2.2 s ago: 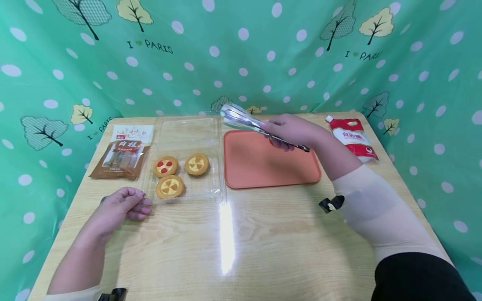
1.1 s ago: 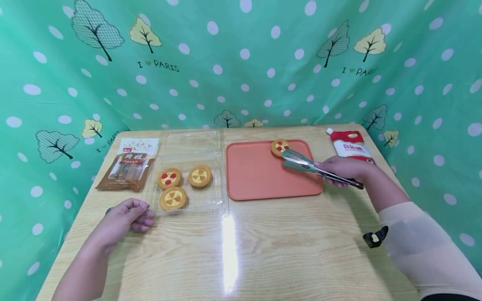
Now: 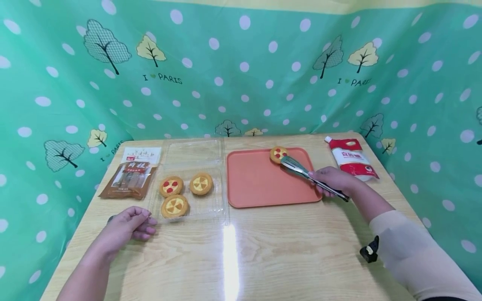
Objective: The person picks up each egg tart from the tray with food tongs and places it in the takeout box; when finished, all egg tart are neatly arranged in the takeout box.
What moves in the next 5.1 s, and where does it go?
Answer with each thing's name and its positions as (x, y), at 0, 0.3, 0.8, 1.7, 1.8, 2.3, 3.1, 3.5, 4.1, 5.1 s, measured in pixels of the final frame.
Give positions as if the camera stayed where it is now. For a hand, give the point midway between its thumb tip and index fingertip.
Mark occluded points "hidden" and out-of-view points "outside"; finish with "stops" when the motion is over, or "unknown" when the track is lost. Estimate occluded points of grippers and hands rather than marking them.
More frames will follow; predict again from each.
metal food tongs: (311, 177) (312, 177) (308, 177) (280, 187) (274, 191) (257, 202) (246, 196) (244, 196) (242, 191) (232, 193)
egg tart with red topping: (279, 155) (278, 155) (273, 155) (235, 167) (229, 172) (211, 190) (201, 196) (201, 201) stops
right hand: (309, 181) (310, 180) (307, 182) (282, 193) (278, 197) (262, 209) (252, 201) (249, 199) (246, 195) (235, 199)

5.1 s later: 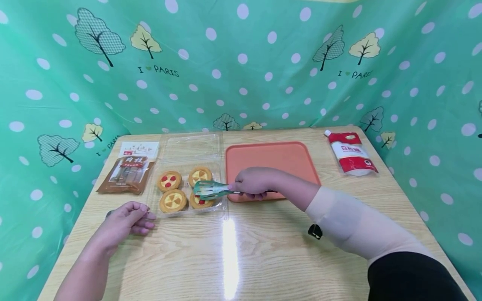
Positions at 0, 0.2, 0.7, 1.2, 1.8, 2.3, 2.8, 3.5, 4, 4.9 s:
metal food tongs: (230, 189) (230, 189) (246, 163) (275, 160) (309, 158) (328, 160) (331, 169) (332, 174) stops
right hand: (233, 195) (234, 192) (247, 171) (273, 165) (309, 165) (329, 167) (330, 175) (330, 171) (307, 151) (250, 156)

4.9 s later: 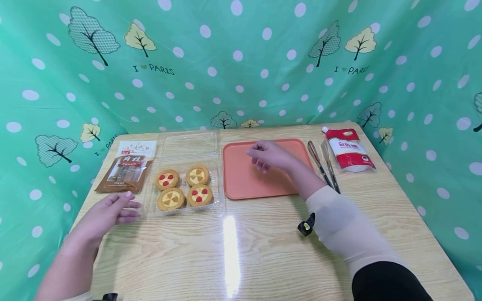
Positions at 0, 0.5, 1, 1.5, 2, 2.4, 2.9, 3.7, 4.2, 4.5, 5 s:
clear plastic hinged takeout box: (186, 176) (186, 176) (186, 176) (186, 176) (185, 174) (184, 168) (184, 171) (183, 183) (186, 187) stops
left hand: (128, 197) (123, 168) (142, 162) (148, 162) (148, 162) (146, 162) (147, 163) (146, 167) (145, 171) (145, 171) (139, 196)
right hand: (246, 154) (226, 155) (214, 158) (211, 155) (211, 154) (212, 154) (212, 154) (213, 154) (216, 162) (218, 166) (217, 166)

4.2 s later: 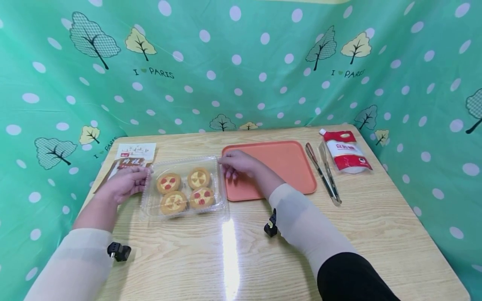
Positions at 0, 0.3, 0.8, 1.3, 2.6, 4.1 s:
left hand: (145, 173) (144, 172) (139, 197) (137, 213) (139, 223) (139, 225)
right hand: (215, 164) (217, 168) (217, 168) (217, 171) (219, 212) (219, 214)

